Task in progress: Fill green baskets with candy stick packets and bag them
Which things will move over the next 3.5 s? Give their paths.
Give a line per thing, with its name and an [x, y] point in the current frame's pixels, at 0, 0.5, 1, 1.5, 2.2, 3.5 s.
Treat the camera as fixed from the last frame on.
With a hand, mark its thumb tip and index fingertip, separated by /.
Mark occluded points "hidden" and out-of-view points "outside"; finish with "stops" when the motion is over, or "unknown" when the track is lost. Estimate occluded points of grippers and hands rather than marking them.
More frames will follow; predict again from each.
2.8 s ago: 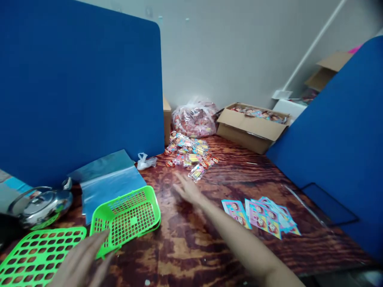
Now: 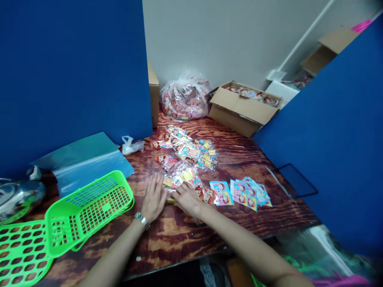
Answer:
bunch of yellow candy stick packets: [186, 183] [187, 187] [181, 193] [176, 191] [175, 191] [179, 197]
left hand: [165, 192]/[165, 180] [166, 196]/[166, 183] [164, 199]/[166, 186] [161, 211]/[161, 198] [157, 214]/[160, 202] [161, 235]/[160, 213]
right hand: [175, 200]/[172, 195] [175, 199]/[172, 183] [182, 210]/[174, 188] [181, 207]/[175, 196] [179, 191]/[178, 181] [191, 217]/[191, 209]

